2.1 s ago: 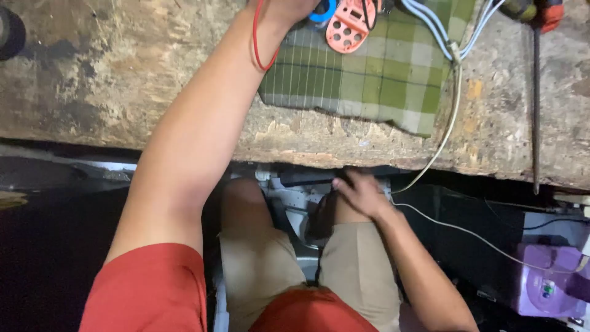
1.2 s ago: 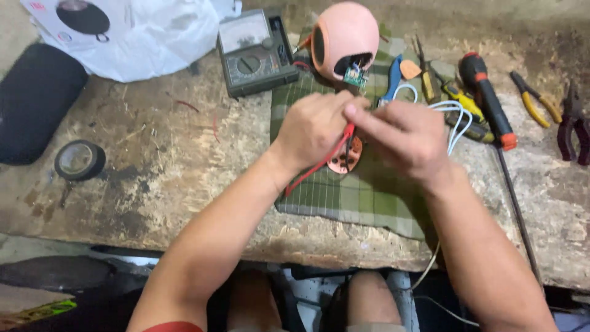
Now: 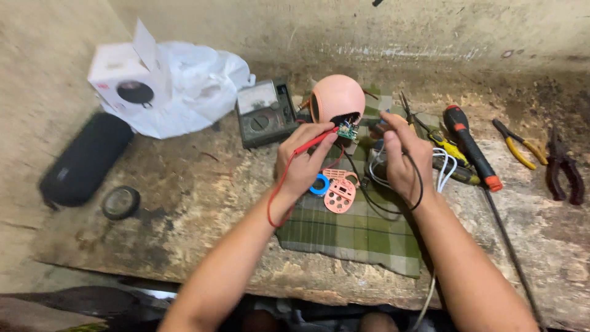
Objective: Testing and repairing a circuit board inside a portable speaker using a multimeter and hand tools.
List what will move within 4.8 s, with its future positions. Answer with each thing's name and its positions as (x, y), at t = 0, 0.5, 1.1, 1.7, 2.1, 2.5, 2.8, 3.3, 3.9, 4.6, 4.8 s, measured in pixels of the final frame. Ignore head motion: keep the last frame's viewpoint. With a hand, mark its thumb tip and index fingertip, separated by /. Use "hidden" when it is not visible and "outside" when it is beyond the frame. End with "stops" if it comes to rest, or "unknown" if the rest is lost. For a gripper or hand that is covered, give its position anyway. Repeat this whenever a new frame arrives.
black multimeter probe: (392, 136) (374, 152) (364, 151) (365, 153) (363, 153) (362, 154) (362, 155) (364, 154) (363, 154) (369, 153) (377, 146)
right hand: (393, 131)/(380, 120) (361, 148)/(356, 137) (352, 148)/(348, 138) (350, 150)/(346, 138) (348, 149)/(344, 138) (348, 147)/(342, 139) (347, 147)/(341, 139) (349, 147)/(343, 138) (348, 147)/(343, 138) (353, 144)/(347, 135) (363, 138)/(358, 128)

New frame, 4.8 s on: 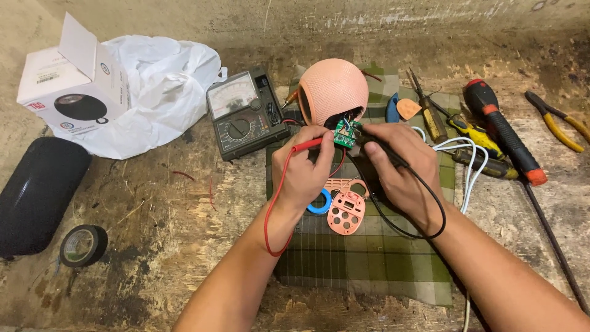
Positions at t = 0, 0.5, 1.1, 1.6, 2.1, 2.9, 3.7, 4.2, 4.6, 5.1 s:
red multimeter probe: (308, 144) (307, 145) (309, 145) (316, 148) (316, 148) (306, 150) (340, 152) stops
black multimeter probe: (389, 151) (386, 155) (382, 158) (380, 157) (378, 156) (395, 154) (403, 146) (366, 157) stops
small green circuit board: (346, 134) (346, 134) (346, 134) (346, 134) (346, 134) (346, 134) (346, 134) (358, 134) (353, 132) (347, 132)
left hand: (327, 133)/(328, 136) (327, 132)/(328, 134) (329, 133)/(331, 135) (338, 138)/(339, 135) (337, 138)/(339, 134) (333, 135)/(334, 134) (288, 137)/(300, 128) (351, 136)/(332, 154) (346, 134)/(345, 140) (342, 138)/(340, 136)
right hand: (369, 142)/(361, 129) (367, 145)/(356, 135) (362, 148)/(353, 140) (362, 147)/(352, 139) (359, 149)/(352, 139) (378, 142)/(369, 128) (413, 137)/(399, 131) (413, 141)/(392, 117) (426, 144)/(423, 104) (369, 133)/(359, 122)

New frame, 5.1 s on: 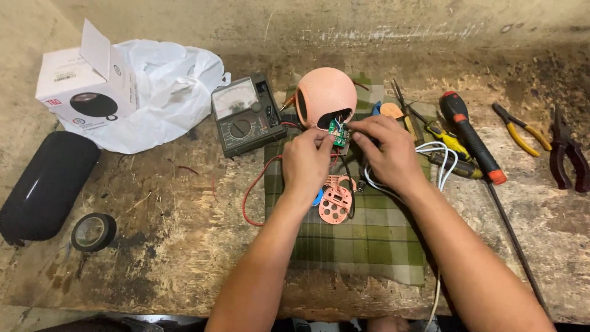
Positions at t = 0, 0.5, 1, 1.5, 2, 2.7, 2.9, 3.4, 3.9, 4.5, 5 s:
small green circuit board: (337, 134) (335, 129) (338, 135) (336, 131) (328, 130) (328, 129) (328, 130) (328, 129) (329, 131) (329, 126) (327, 126)
black and orange utility knife: (478, 148) (478, 148) (478, 148) (478, 148) (465, 94) (386, 130) (387, 130) (387, 129) (495, 123) (486, 138) (486, 138)
yellow-handled cutting pliers: (518, 128) (518, 128) (518, 128) (518, 128) (518, 128) (518, 128) (518, 128) (518, 128) (518, 128) (532, 132) (390, 134)
left hand: (333, 139)/(331, 137) (331, 138)/(329, 139) (329, 135)/(330, 132) (331, 134)/(333, 126) (320, 130)/(325, 127) (322, 133)/(327, 126) (322, 134)/(327, 126) (322, 133)/(327, 126) (324, 135)/(327, 127) (324, 130)/(324, 123) (322, 130)/(325, 123)
right hand: (355, 134)/(348, 125) (340, 128)/(342, 126) (345, 126)/(345, 128) (355, 126)/(354, 123) (453, 102)/(454, 87) (357, 129)/(351, 124) (357, 129)/(351, 124) (357, 129)/(350, 123) (460, 109)/(463, 100) (507, 120)/(518, 115) (362, 132)/(369, 133)

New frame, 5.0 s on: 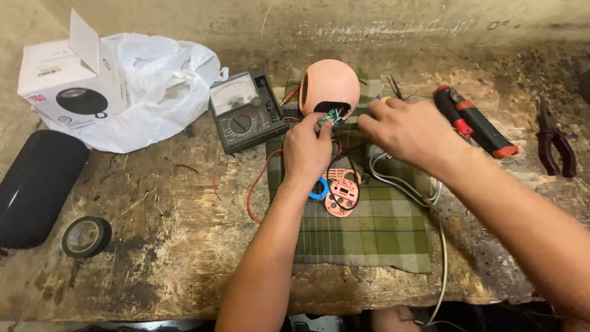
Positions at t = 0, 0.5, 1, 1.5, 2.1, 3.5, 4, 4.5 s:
yellow-handled cutting pliers: (396, 124) (370, 117) (366, 111) (373, 113) (405, 120) (419, 155) stops
right hand: (368, 124)/(375, 124) (373, 116)/(376, 119) (363, 112)/(373, 109) (359, 128)/(362, 119) (393, 130)/(415, 125) unknown

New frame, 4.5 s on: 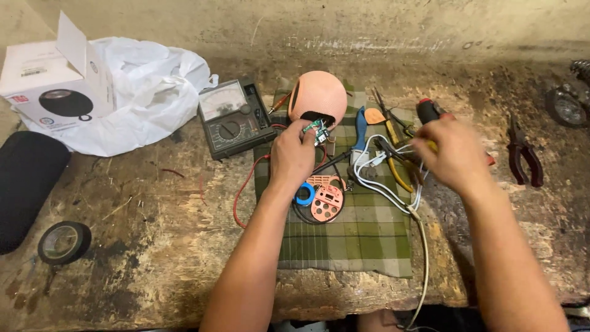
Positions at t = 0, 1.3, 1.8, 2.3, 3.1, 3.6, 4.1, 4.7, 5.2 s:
black and orange utility knife: (466, 136) (466, 136) (466, 136) (466, 136) (466, 136) (464, 124) (383, 134) (372, 133) (373, 133)
yellow-handled cutting pliers: (398, 163) (348, 125) (353, 124) (351, 113) (377, 134) (399, 135) stops
right hand: (411, 142)/(419, 141) (352, 123)/(348, 119) (348, 133)/(357, 127) (348, 120)/(373, 112) (369, 144)/(381, 138) (448, 127)/(450, 114) (349, 142)/(343, 125) (344, 139)/(342, 130) (345, 141)/(341, 130)

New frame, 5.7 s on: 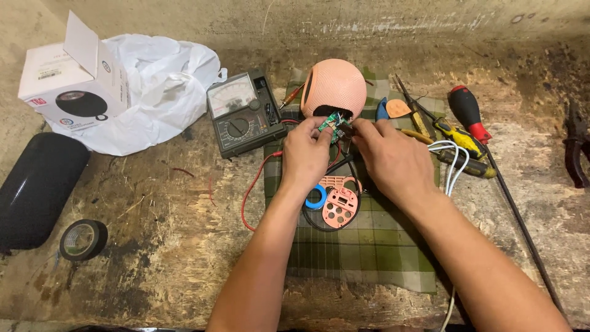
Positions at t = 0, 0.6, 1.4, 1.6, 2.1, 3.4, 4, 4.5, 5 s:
black and orange utility knife: (373, 146) (391, 150) (393, 144) (390, 142) (391, 139) (411, 147) (398, 138) stops
right hand: (357, 140)/(356, 128) (353, 140)/(358, 128) (357, 139)/(361, 133) (359, 139)/(356, 131) (363, 138)/(352, 128) (356, 136)/(365, 139) (365, 138)/(359, 125) stops

